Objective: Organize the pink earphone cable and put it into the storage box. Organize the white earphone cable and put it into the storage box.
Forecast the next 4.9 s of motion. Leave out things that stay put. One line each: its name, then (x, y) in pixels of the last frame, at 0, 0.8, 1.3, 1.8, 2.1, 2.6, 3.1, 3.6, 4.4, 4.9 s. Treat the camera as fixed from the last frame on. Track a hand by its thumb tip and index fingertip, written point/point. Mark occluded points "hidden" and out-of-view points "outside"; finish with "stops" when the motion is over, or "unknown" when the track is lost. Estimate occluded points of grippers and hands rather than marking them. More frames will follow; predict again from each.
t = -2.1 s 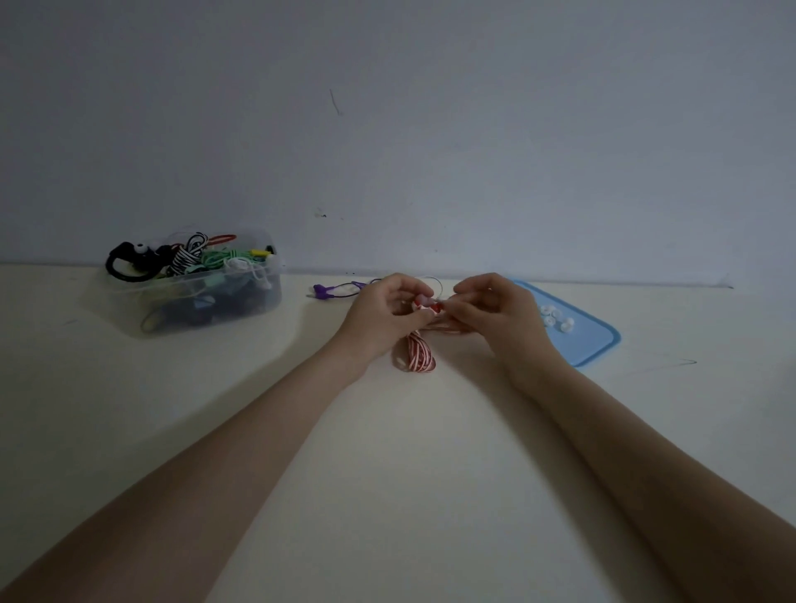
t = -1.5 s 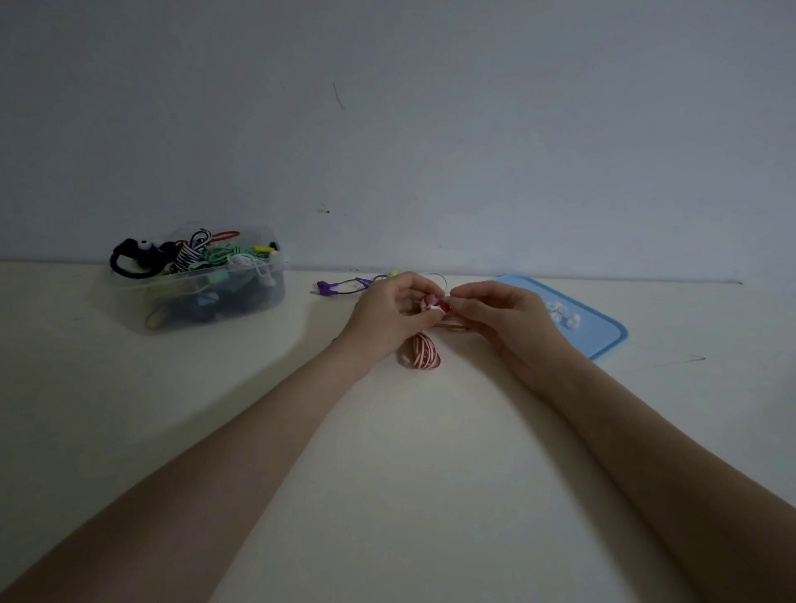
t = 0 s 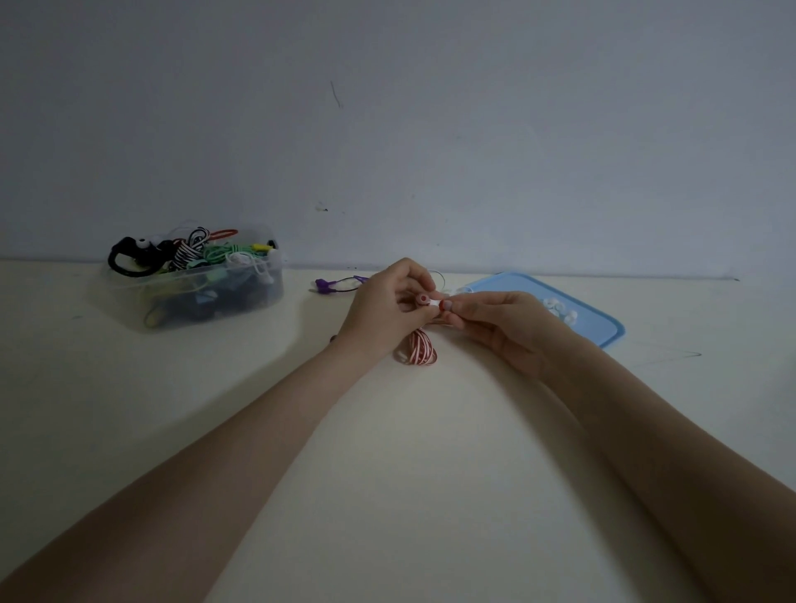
pink earphones: (420, 336) (418, 334) (415, 335) (419, 335) (421, 332) (421, 329) (423, 325) (424, 326) (231, 176) (223, 236)
left hand: (438, 310)/(431, 291) (437, 307)/(439, 289) (436, 302)/(435, 286) (439, 306)/(441, 282) (431, 300)/(439, 284) (428, 295)/(433, 282) (414, 285)/(414, 277) (414, 302)/(417, 289) (213, 181)/(217, 162) (203, 212)/(211, 221)
right hand: (451, 311)/(439, 308) (453, 301)/(444, 295) (432, 315)/(431, 296) (456, 306)/(451, 288) (457, 306)/(455, 290) (460, 306)/(456, 292) (464, 299)/(463, 286) (415, 325)/(429, 309) (264, 169)/(252, 169) (244, 223)/(247, 239)

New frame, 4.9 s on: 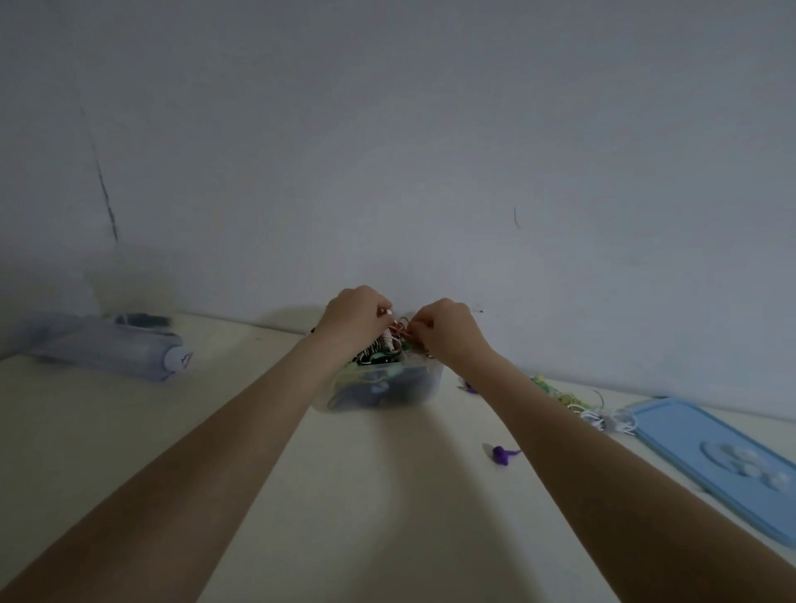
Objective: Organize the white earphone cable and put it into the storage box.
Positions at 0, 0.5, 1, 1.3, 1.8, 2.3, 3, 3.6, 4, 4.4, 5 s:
white earphones: (609, 421) (609, 421) (609, 421) (601, 423) (633, 459) (593, 452) (639, 454) (675, 480) (714, 527) (661, 472) (626, 445)
small white ear tip: hidden hidden hidden hidden hidden hidden hidden hidden (744, 450) (678, 443) (640, 412)
left hand: (389, 311)/(389, 317) (401, 314)/(378, 329) (513, 362)/(524, 357) (527, 413)/(550, 418) (603, 445)/(610, 424) (563, 425)/(561, 425) (652, 389)/(674, 403) (671, 440)/(708, 438) (719, 560)/(746, 556) (648, 434)/(665, 431) (625, 412)/(631, 403)
right hand: (418, 322)/(414, 335) (427, 325)/(408, 326) (599, 365)/(565, 368) (630, 418)/(609, 406) (634, 438)/(621, 429) (626, 432)/(611, 437) (687, 431)/(658, 418) (777, 460)/(751, 452) (711, 450)/(716, 452) (684, 445)/(682, 440) (643, 418)/(645, 411)

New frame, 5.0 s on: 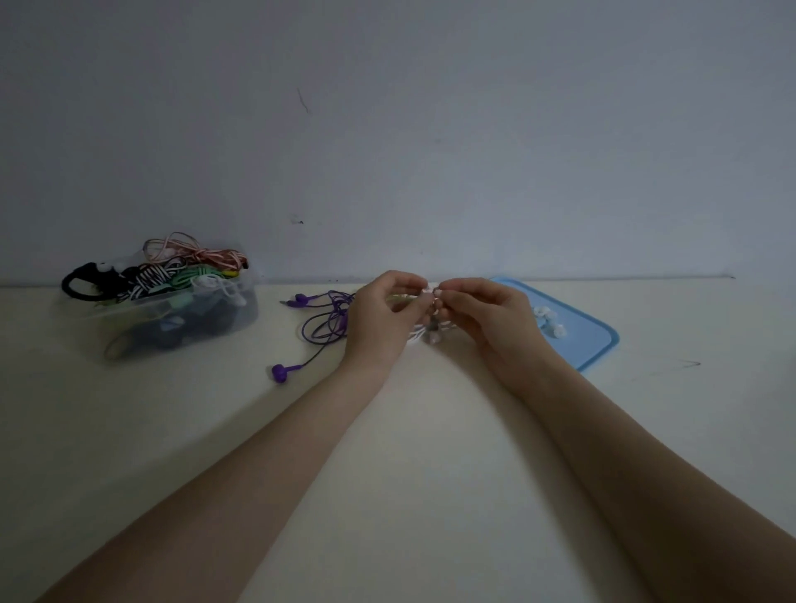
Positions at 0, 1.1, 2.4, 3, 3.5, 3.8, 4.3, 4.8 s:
white earphones: (424, 326) (423, 333) (437, 325) (439, 330) (438, 344) (436, 347) (436, 327) (438, 330)
small white ear tip: hidden hidden hidden hidden (470, 321) (465, 325) (444, 301) (438, 308)
left hand: (429, 295)/(428, 284) (437, 302)/(430, 296) (450, 313)/(459, 292) (441, 306)/(446, 305) (441, 356)/(449, 346) (449, 354)/(453, 353) (433, 310)/(443, 310) (435, 319)/(440, 318)
right hand: (443, 298)/(440, 290) (449, 297)/(437, 293) (492, 288)/(485, 294) (561, 325)/(555, 309) (479, 321)/(465, 317) (472, 329)/(463, 324) (448, 305)/(441, 300) (444, 309)/(437, 305)

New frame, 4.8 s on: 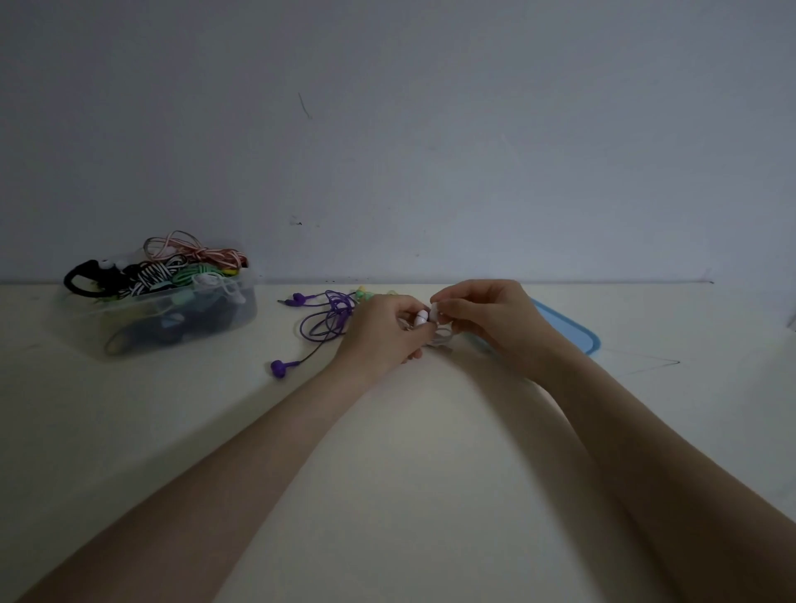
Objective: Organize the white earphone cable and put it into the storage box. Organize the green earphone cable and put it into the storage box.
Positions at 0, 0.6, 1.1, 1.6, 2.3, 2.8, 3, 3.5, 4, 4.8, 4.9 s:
white earphones: (434, 328) (429, 327) (431, 329) (426, 329) (426, 328) (401, 327) (356, 281) (116, 252) (103, 283) (116, 281) (116, 281)
left hand: (431, 318)/(436, 317) (434, 302)/(425, 300) (439, 308)/(429, 305) (434, 308)/(428, 303) (423, 305)/(427, 311) (387, 335)/(398, 321) (332, 279)/(349, 275) (105, 252)/(88, 252) (82, 250)/(104, 261) (431, 317)/(439, 313) (437, 322)/(447, 322)
right hand: (440, 308)/(433, 304) (445, 303)/(437, 295) (447, 307)/(436, 301) (446, 307)/(440, 303) (442, 317)/(442, 319) (413, 332)/(415, 321) (374, 280)/(377, 276) (130, 247)/(156, 250) (137, 273)/(136, 270) (528, 294)/(525, 296) (525, 325)/(544, 324)

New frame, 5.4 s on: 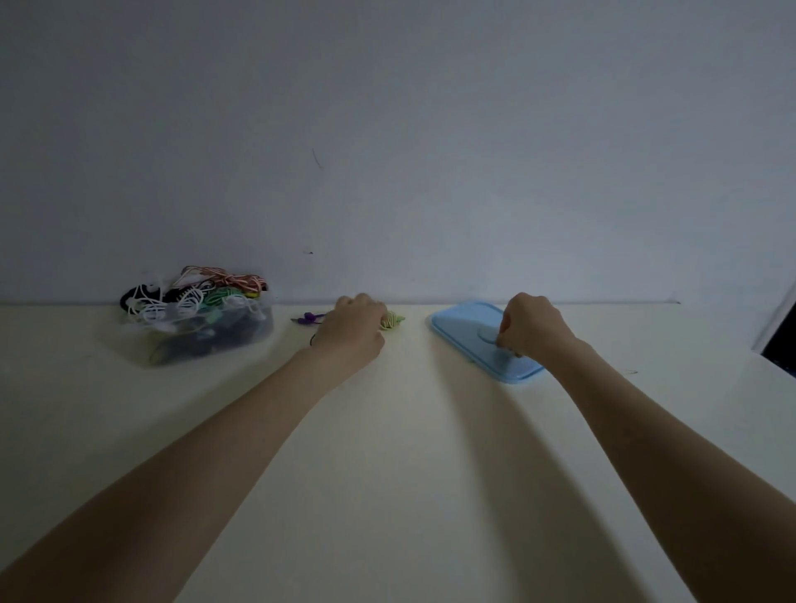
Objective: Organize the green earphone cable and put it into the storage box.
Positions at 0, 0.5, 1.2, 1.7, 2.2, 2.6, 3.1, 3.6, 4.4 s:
green and yellow earphones: (389, 321) (346, 317) (365, 329) (373, 329) (383, 313) (375, 317) (359, 322) (355, 321) (380, 326)
purple earphones: (316, 327) (338, 339) (296, 350) stops
left hand: (374, 327)/(382, 313) (332, 344)/(352, 336) (365, 333)/(373, 336) (384, 345)/(387, 343) (410, 319)/(407, 318) (413, 325)/(410, 322) (408, 327)/(411, 321) (402, 322)/(409, 314) (415, 327)/(420, 312)
right hand: (500, 338)/(506, 329) (385, 335)/(387, 329) (410, 339)/(409, 336) (412, 323)/(414, 325) (423, 320)/(420, 318) (422, 320)/(418, 315) (421, 324)/(416, 319) (418, 315)/(408, 313) (430, 323)/(427, 325)

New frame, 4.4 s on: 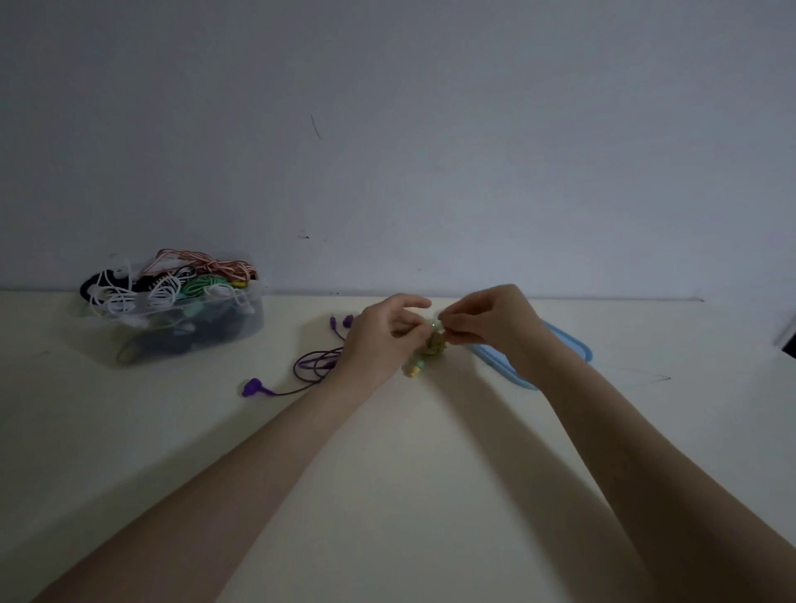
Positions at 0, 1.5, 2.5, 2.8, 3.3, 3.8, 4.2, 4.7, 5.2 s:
green and yellow earphones: (430, 344) (420, 351) (418, 355) (424, 350) (422, 343) stops
left hand: (428, 324)/(433, 308) (407, 324)/(412, 321) (422, 368)/(425, 365) (424, 371)/(427, 357) (419, 331)/(426, 316) (419, 329)/(416, 317) (422, 328)/(419, 318) stops
right hand: (445, 321)/(441, 322) (425, 342)/(425, 346) (423, 334)/(425, 340) (432, 331)/(432, 331) (433, 324)/(420, 325) stops

